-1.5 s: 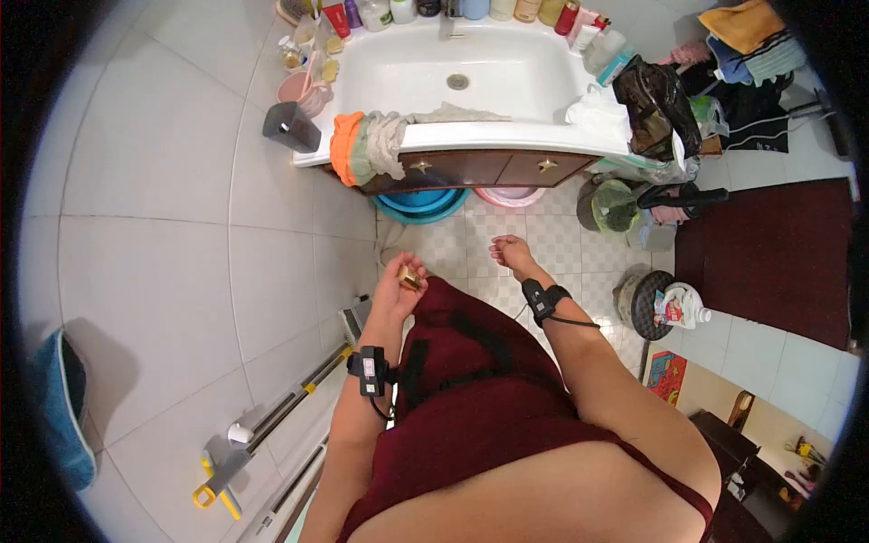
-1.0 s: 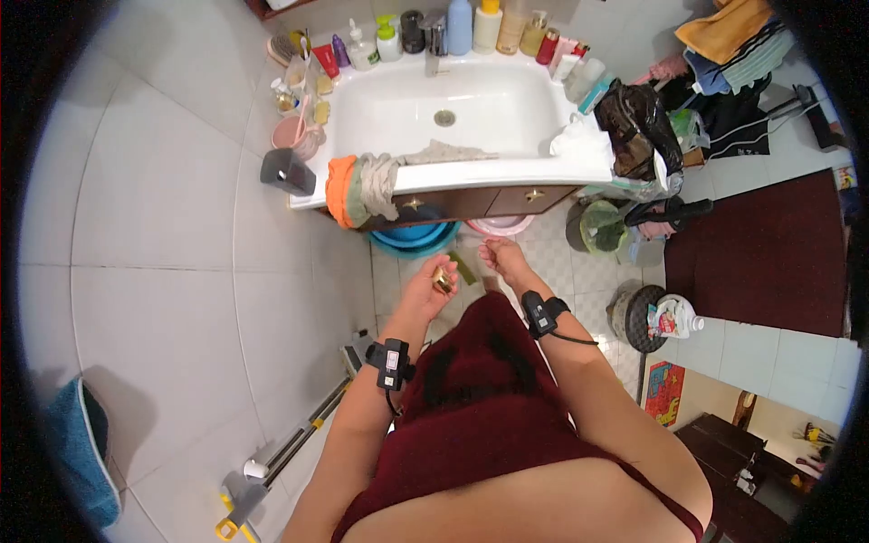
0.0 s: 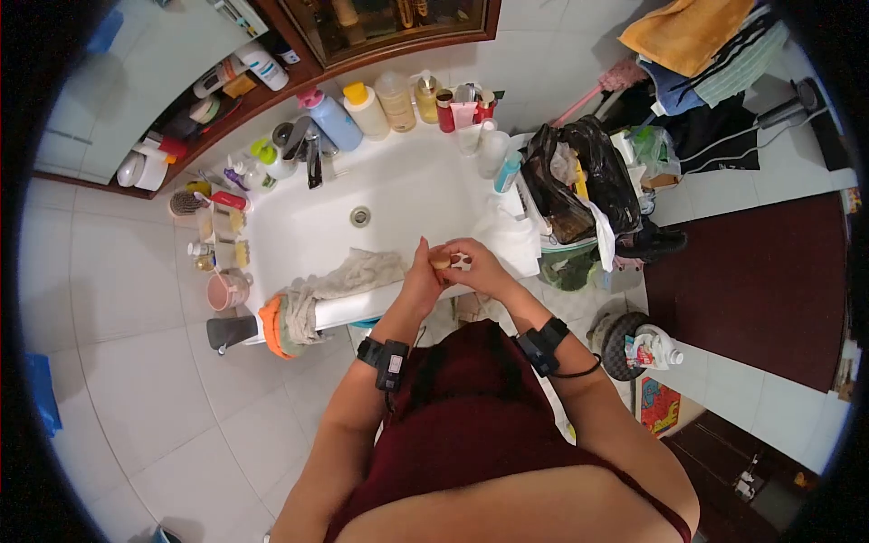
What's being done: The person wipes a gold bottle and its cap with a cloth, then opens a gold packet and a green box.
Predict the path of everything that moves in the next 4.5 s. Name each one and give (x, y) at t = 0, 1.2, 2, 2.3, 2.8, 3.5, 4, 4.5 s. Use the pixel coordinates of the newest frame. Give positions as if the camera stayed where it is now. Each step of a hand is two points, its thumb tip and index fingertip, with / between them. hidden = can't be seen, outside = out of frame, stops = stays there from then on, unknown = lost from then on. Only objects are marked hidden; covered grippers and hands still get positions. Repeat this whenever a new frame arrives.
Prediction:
small bottle with bronze cap: (451, 262) (493, 203) hidden hidden hidden hidden hidden hidden
left hand: (421, 240)/(451, 247) (396, 215)/(410, 221) (294, 226)/(296, 202) (286, 211)/(290, 185) (280, 197)/(290, 179) (314, 176)/(326, 165) (334, 173)/(347, 164) (342, 168)/(356, 161)
right hand: (445, 274)/(445, 250) (478, 205)/(466, 215) (307, 144)/(317, 114) (255, 29)/(276, 8) unknown

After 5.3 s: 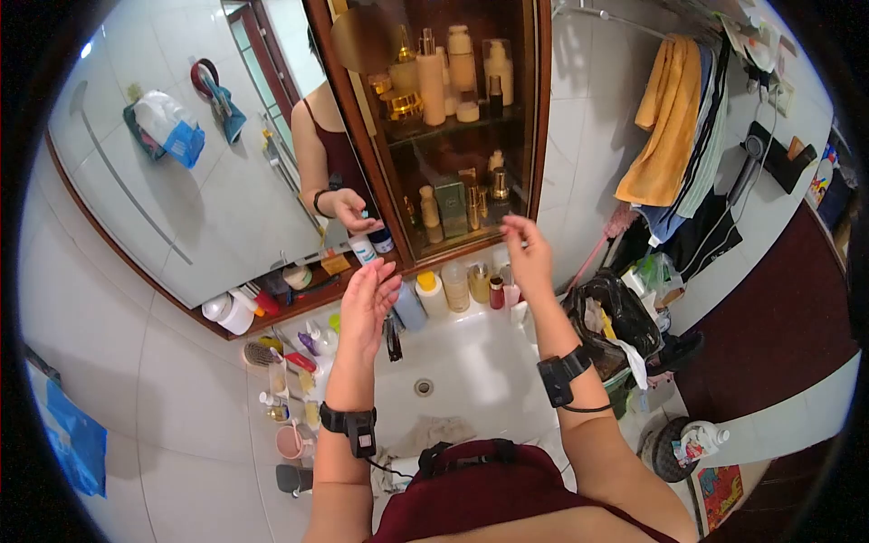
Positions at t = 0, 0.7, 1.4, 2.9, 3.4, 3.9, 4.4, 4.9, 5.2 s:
gold-framed glass cabinet door: (448, 115) (458, 107) (477, 160) (608, 188) stops
tall gold bottle: (472, 205) (472, 205) hidden (471, 209) (482, 245) (496, 301) (483, 313) (474, 313) (473, 311)
left hand: (370, 270)/(381, 261) (367, 282)/(378, 275) (424, 310)/(429, 295) (481, 330)/(494, 326) (457, 327)/(463, 318) (478, 354)/(493, 337) (464, 369)/(478, 350) (455, 368)/(467, 349) (455, 361)/(466, 344)
right hand: (511, 229)/(507, 222) (383, 161)/(392, 151) (460, 164)/(466, 167) (475, 195)/(473, 171) (487, 213)/(482, 197) (508, 260)/(488, 244) (492, 272)/(471, 256) (482, 285)/(461, 267) (479, 314)/(466, 271)

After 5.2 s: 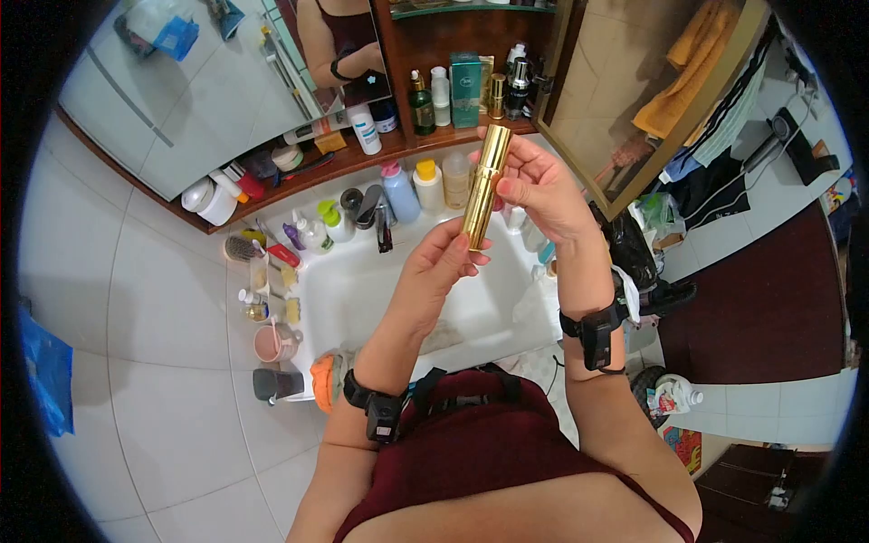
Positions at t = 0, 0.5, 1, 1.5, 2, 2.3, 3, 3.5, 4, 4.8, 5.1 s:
tall gold bottle: (485, 187) (489, 187) (470, 189) (452, 181) (477, 177) (463, 186) (455, 203) (450, 200) (455, 200) (509, 212) (560, 236)
short gold pump bottle: (497, 96) (497, 96) (497, 104) (497, 112) (501, 203) (488, 220) (475, 236) (473, 236) (477, 236) (518, 245) (560, 268)
gold bottle cap: (498, 83) (498, 83) (503, 89) (509, 95) (511, 166) (498, 187) (488, 200) (489, 202) (493, 200) (542, 221) (589, 254)
left hand: (462, 237)/(475, 222) (472, 232)/(480, 219) (459, 232)/(466, 220) (444, 225)/(450, 213) (458, 227)/(463, 209) (456, 245)/(459, 221) (439, 261)/(440, 236) (433, 256)/(438, 237) (441, 259)/(447, 240) (482, 255)/(486, 238) (528, 262)/(535, 256)
right hand: (499, 181)/(486, 135) (499, 176)/(484, 145) (496, 88)/(506, 71) (501, 102)/(515, 97) (511, 163)/(502, 157) (509, 186)/(484, 161) (479, 194)/(490, 185) (471, 197)/(478, 193) (474, 195)/(483, 197) (544, 187)/(519, 190) (584, 213)/(572, 220)

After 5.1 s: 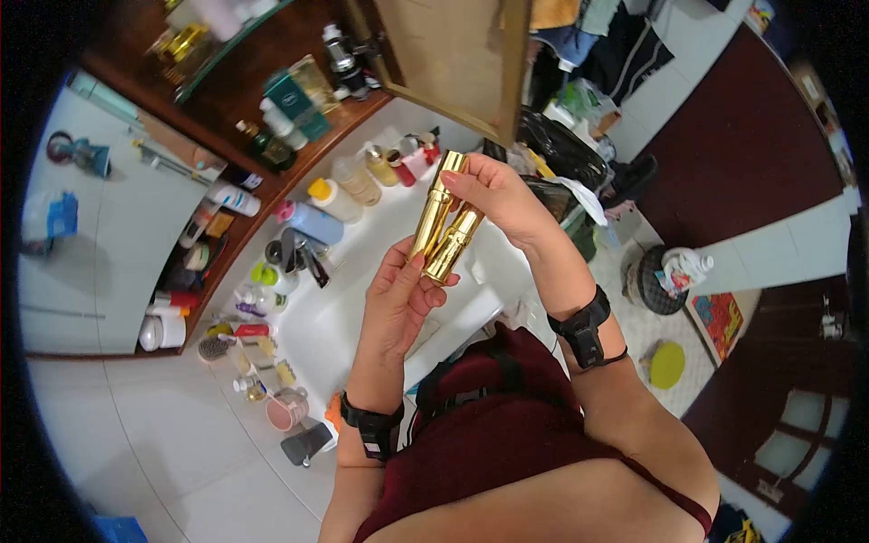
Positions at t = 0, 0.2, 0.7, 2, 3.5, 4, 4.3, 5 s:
tall gold bottle: (436, 208) (489, 200) (546, 214) (631, 252) hidden hidden hidden hidden
short gold pump bottle: (454, 242) (503, 238) (550, 248) (569, 251) (392, 251) (337, 313) (330, 319) (325, 306)
gold bottle cap: (468, 217) (518, 218) (565, 233) (580, 239) (383, 226) (306, 303) (235, 302) (274, 290)
left hand: (414, 255)/(426, 239) (469, 244)/(479, 234) (525, 248)/(532, 240) (554, 255)/(556, 246) (380, 274)/(389, 253) (278, 281)/(304, 282) (201, 298)/(229, 287) (239, 276)/(274, 268)
right hand: (444, 172)/(441, 183) (496, 169)/(497, 183) (559, 189)/(547, 190) (638, 248)/(638, 251) (394, 243)/(385, 233) (325, 300)/(323, 314) (322, 295)/(311, 321) (323, 275)/(303, 309)

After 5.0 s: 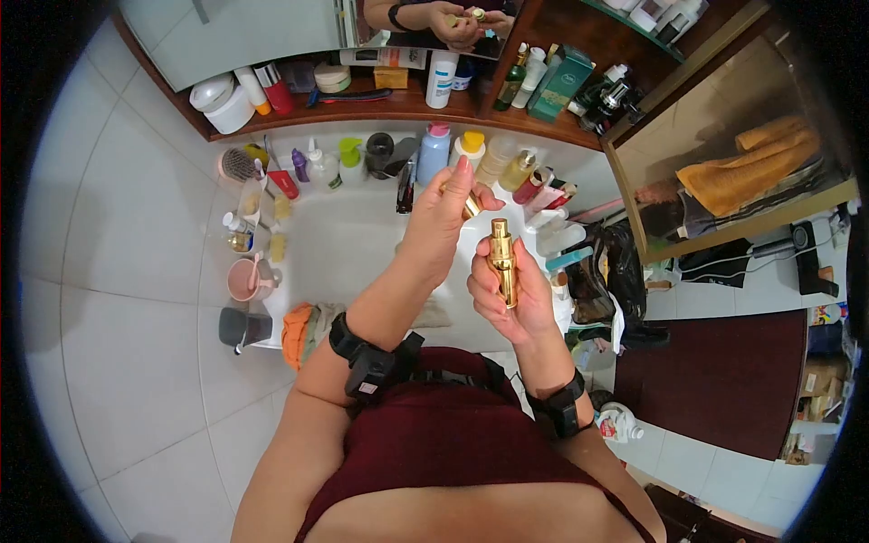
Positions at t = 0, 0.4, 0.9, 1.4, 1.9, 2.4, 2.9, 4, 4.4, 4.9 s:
short gold pump bottle: (504, 265) (489, 254) (439, 242) (417, 237) (408, 237) (408, 238) (417, 228) (410, 242) (399, 249) (386, 241)
gold bottle cap: (468, 205) (427, 220) (383, 219) (390, 225) (397, 230) (403, 235) (408, 238) hidden hidden hidden
white cloth: (561, 310) (561, 310) (561, 310) (561, 310) (561, 310) (561, 310) (561, 310) (445, 256) (426, 237) (439, 224)
left hand: (458, 160)/(480, 186) (415, 182)/(431, 204) (382, 186)/(390, 198) (391, 168)/(394, 180) (383, 165)/(391, 175) (402, 236)/(404, 245) (407, 237)/(404, 242) (403, 250)/(403, 251) (392, 260)/(391, 260) (377, 253)/(379, 251)
right hand: (522, 239)/(482, 248) (507, 234)/(474, 237) (447, 228)/(426, 234) (423, 223)/(409, 226) (411, 219)/(399, 225) (405, 219)/(399, 225) (415, 220)/(406, 221) (443, 245)/(445, 239) (421, 227)/(422, 224) (429, 206)/(431, 203)

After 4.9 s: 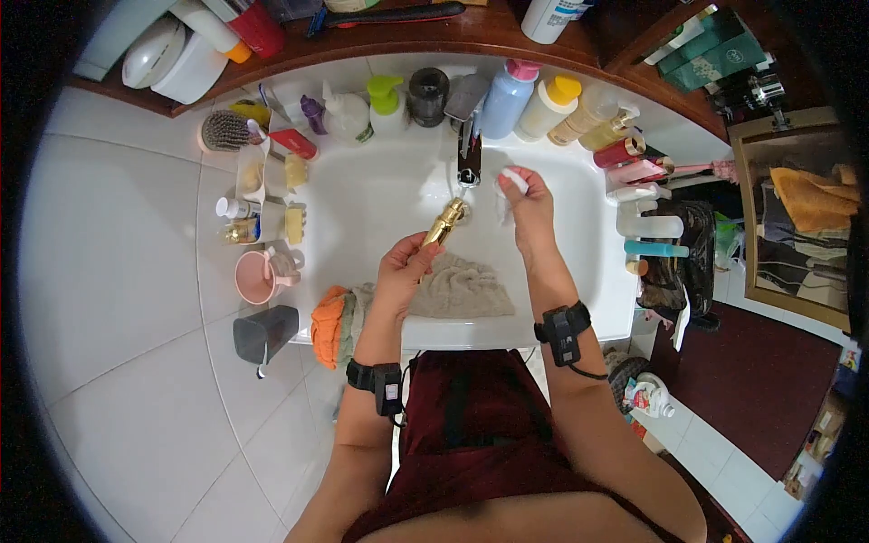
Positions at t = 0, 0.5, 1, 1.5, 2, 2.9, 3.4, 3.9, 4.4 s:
short gold pump bottle: (444, 224) (422, 230) (435, 224) (446, 218) (473, 222) (612, 252) (624, 255) (621, 257) (641, 294)
gold bottle cap: hidden (407, 285) (417, 280) (425, 277) (450, 288) (562, 324) (569, 324) (564, 327) (569, 349)
white cloth: (508, 191) (451, 197) (466, 201) (493, 195) (525, 190) (609, 246) (599, 245) (629, 252) (634, 286)
chrome faucet lever: (466, 98) (466, 98) (466, 98) (468, 98) (486, 114) stops
left hand: (433, 244)/(434, 236) (416, 249)/(419, 241) (427, 243)/(431, 235) (438, 239)/(441, 231) (463, 247)/(468, 235) (592, 278)/(594, 272) (604, 281)/(605, 270) (604, 286)/(603, 271) (613, 312)/(610, 301)
right hand: (501, 175)/(504, 169) (466, 184)/(460, 182) (463, 181)/(457, 181) (481, 130)/(479, 98) (511, 190)/(519, 174) (634, 254)/(602, 243) (637, 242)/(607, 230) (688, 276)/(665, 244) (677, 314)/(657, 247)

